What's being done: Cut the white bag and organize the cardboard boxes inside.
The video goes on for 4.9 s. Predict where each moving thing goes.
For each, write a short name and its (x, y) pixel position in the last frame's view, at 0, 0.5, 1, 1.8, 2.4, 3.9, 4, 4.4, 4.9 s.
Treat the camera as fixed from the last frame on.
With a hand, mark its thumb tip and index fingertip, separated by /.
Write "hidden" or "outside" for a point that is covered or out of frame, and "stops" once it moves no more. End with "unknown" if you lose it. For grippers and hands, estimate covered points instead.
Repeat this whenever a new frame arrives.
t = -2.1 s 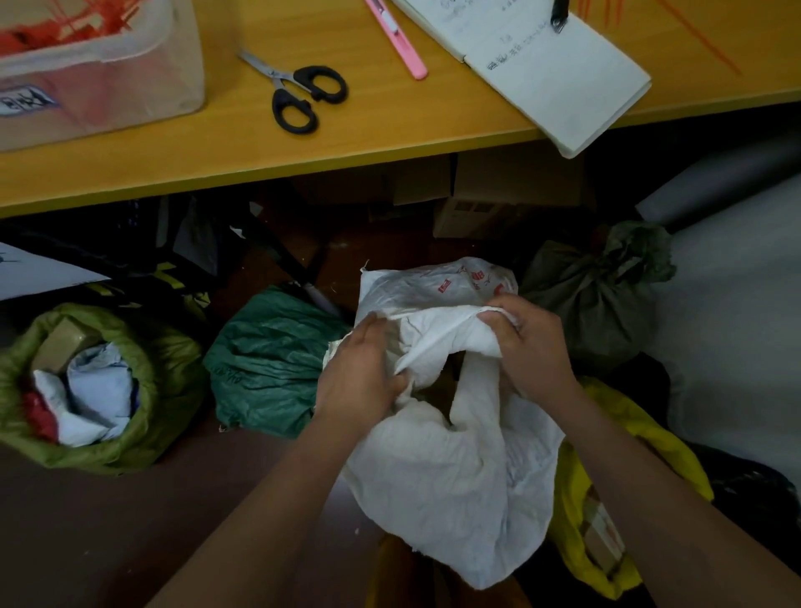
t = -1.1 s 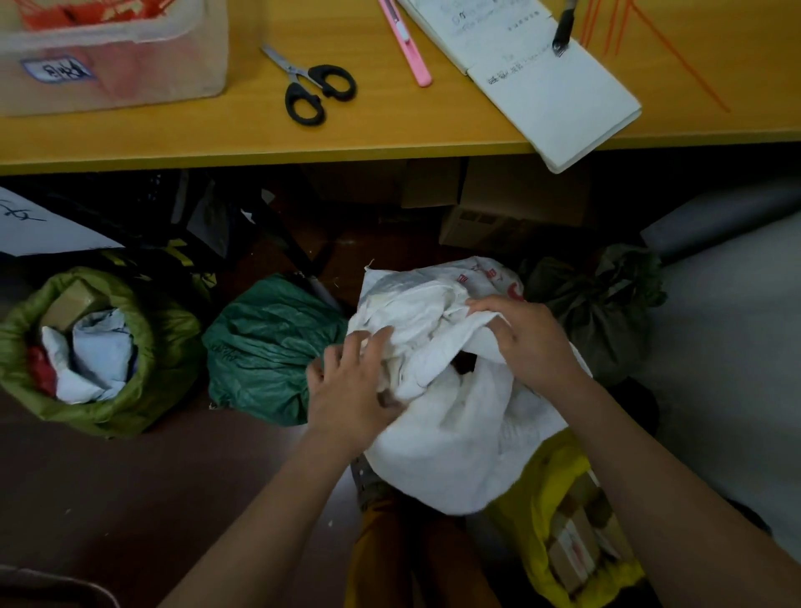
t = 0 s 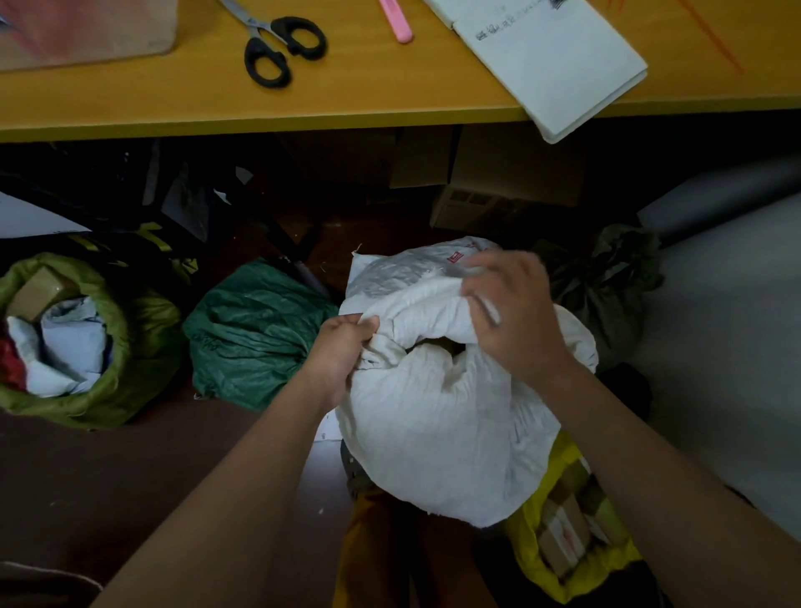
white woven sack: (448, 382) (445, 382) (429, 362) (457, 353) (461, 338) (449, 345) (452, 342) (450, 337) (452, 330)
left hand: (379, 321)/(375, 321) (418, 347)/(390, 314) (348, 351)/(360, 328) (355, 330)/(357, 310) (355, 353)/(343, 327) (396, 413)/(358, 370) (403, 402)/(369, 375) (473, 377)/(430, 391) (441, 403)/(381, 352)
right hand: (461, 298)/(459, 284) (454, 314)/(425, 310) (454, 301)/(434, 299) (481, 346)/(507, 369) (511, 375)/(511, 365) (508, 392)/(510, 376) (516, 390)/(519, 373) (519, 394)/(526, 374) (502, 372)/(535, 376)

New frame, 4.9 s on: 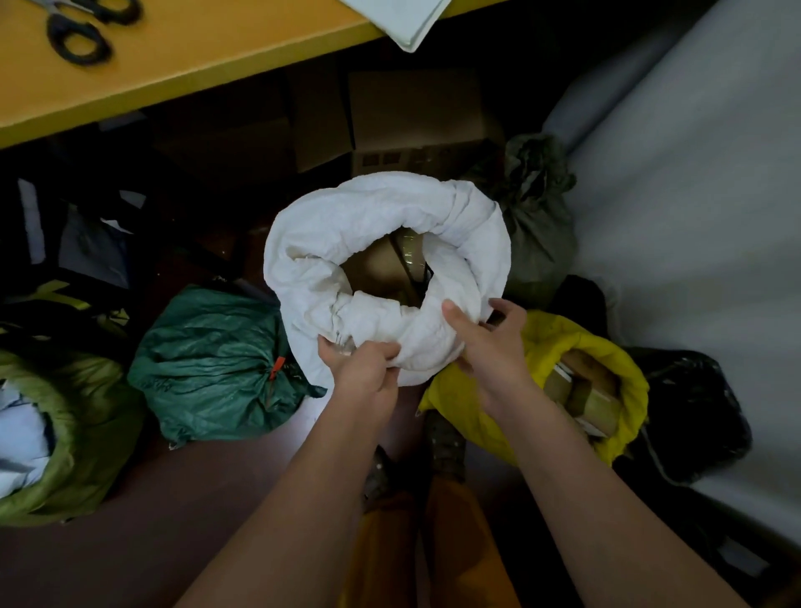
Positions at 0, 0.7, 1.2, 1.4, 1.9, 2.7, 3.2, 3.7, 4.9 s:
white woven sack: (388, 278) (371, 293) (376, 292) (375, 283) (373, 273) (366, 294) (385, 307) (371, 296) (372, 313)
left hand: (399, 352)/(329, 325) (391, 355)/(327, 353) (430, 314)/(348, 360) (429, 326)/(353, 335) (423, 326)/(339, 308) (389, 313)/(343, 284) (385, 262)/(392, 261) (398, 227)/(384, 251) (376, 250)/(395, 248)
right hand: (445, 300)/(480, 297) (452, 318)/(458, 291) (468, 319)/(462, 287) (463, 309)/(466, 279) (445, 278)/(478, 218) (455, 278)/(443, 271) (457, 269)/(448, 282) (403, 263)/(438, 235) (412, 256)/(435, 237)

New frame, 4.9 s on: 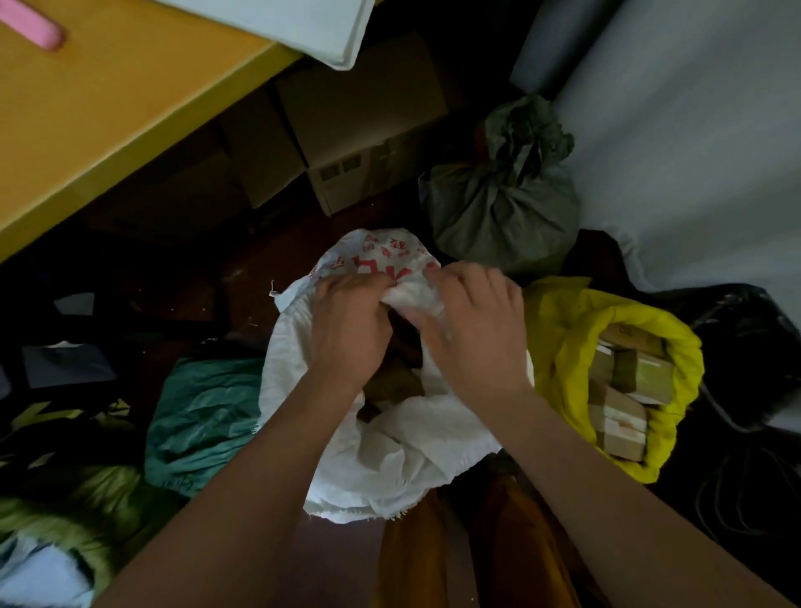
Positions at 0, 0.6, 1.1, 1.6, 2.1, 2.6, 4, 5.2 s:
white woven sack: (388, 382) (376, 374) (386, 378) (393, 374) (393, 368) (398, 374) (390, 353) (388, 342)
left hand: (370, 303)/(391, 292) (352, 288)/(362, 265) (386, 307)/(380, 281) (345, 344)/(315, 304) (336, 324)/(336, 335) (335, 330)/(306, 318) (317, 318)/(302, 320) (331, 385)/(329, 335)
right hand: (416, 304)/(436, 273) (453, 319)/(451, 276) (427, 301)/(418, 288) (442, 290)/(432, 279) (408, 315)/(374, 251) (368, 314)/(350, 302) (370, 311)/(329, 292) (387, 262)/(367, 264)

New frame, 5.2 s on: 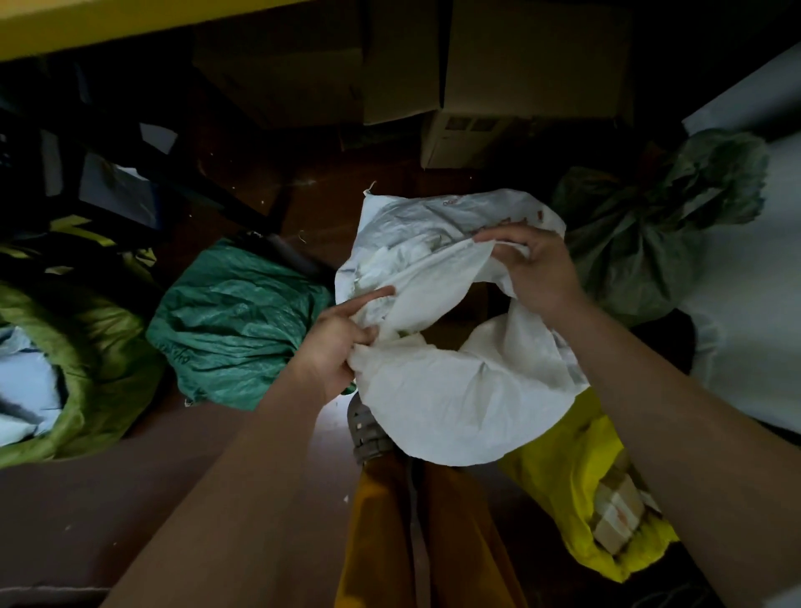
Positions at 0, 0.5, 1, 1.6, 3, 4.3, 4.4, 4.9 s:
white woven sack: (453, 328) (457, 326) (458, 329) (458, 334) (473, 314) (516, 326) (514, 318) (502, 322)
left hand: (375, 342)/(398, 292) (379, 345)/(373, 278) (414, 362)/(352, 389) (392, 420)/(388, 377) (459, 400)/(448, 389) (558, 401)/(645, 351) (559, 397)/(643, 385) (618, 369)/(611, 357)
right hand: (492, 247)/(472, 239) (521, 312)/(574, 271) (495, 384)/(566, 406) (525, 410)/(545, 397) (515, 387)/(562, 366) (603, 409)/(568, 386) (604, 407)/(569, 391) (565, 381)/(576, 393)

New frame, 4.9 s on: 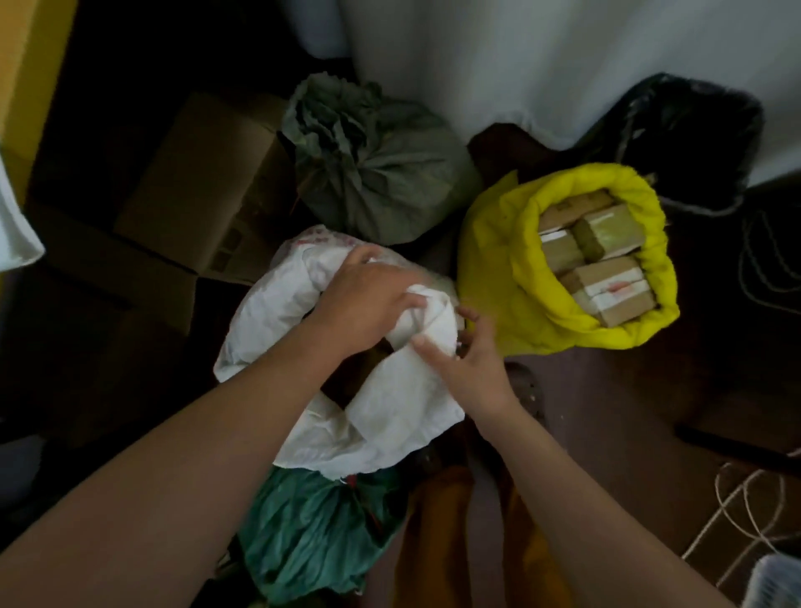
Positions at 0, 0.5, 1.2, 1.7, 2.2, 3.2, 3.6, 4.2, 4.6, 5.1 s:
white woven sack: (344, 357) (330, 409) (320, 397) (327, 372) (337, 367) (355, 371) (346, 376) (343, 372) (349, 364) (343, 371)
left hand: (424, 284)/(422, 276) (360, 299)/(345, 316) (282, 294)/(288, 315) (351, 292)/(346, 252) (375, 282)/(388, 277) (413, 300)/(423, 301) (397, 298)/(407, 292) (374, 419)/(337, 442) (391, 408)/(369, 412) (391, 441)/(351, 427)
right hand: (415, 332)/(445, 313) (407, 324)/(400, 329) (392, 327)/(379, 309) (413, 295)/(401, 294) (380, 316)/(427, 281) (441, 305)/(441, 304) (431, 358)/(445, 330) (434, 362)/(432, 351) (434, 369)/(422, 353) (394, 385)/(451, 351)

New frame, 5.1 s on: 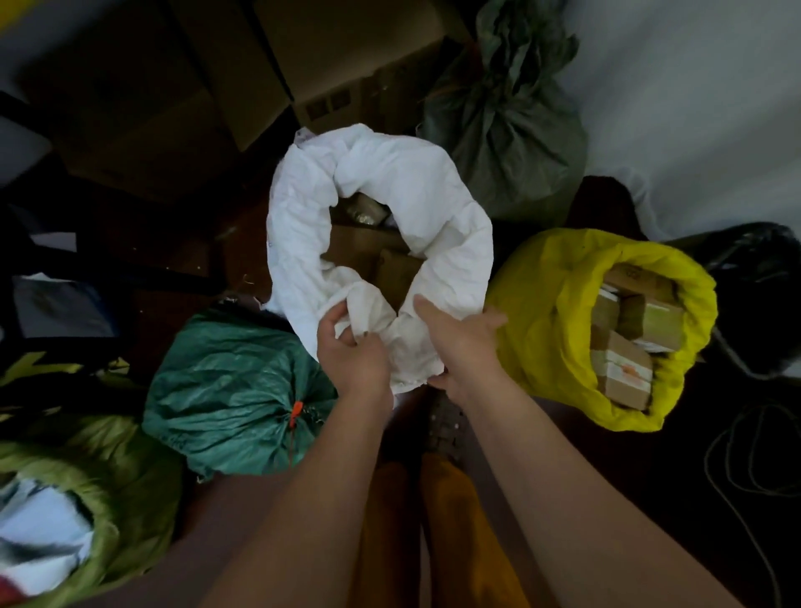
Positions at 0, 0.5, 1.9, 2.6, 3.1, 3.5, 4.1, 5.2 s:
white woven sack: (378, 253) (361, 240) (348, 238) (346, 248) (345, 257) (340, 266) (335, 280) (352, 278)
left hand: (374, 341)/(354, 302) (339, 329)/(311, 299) (343, 333)/(316, 288) (352, 287)/(310, 335) (355, 353)/(329, 353) unknown
right hand: (414, 295)/(474, 309) (405, 313)/(422, 285) (411, 280)/(436, 282) (409, 321)/(400, 301) (394, 282)/(439, 249) unknown

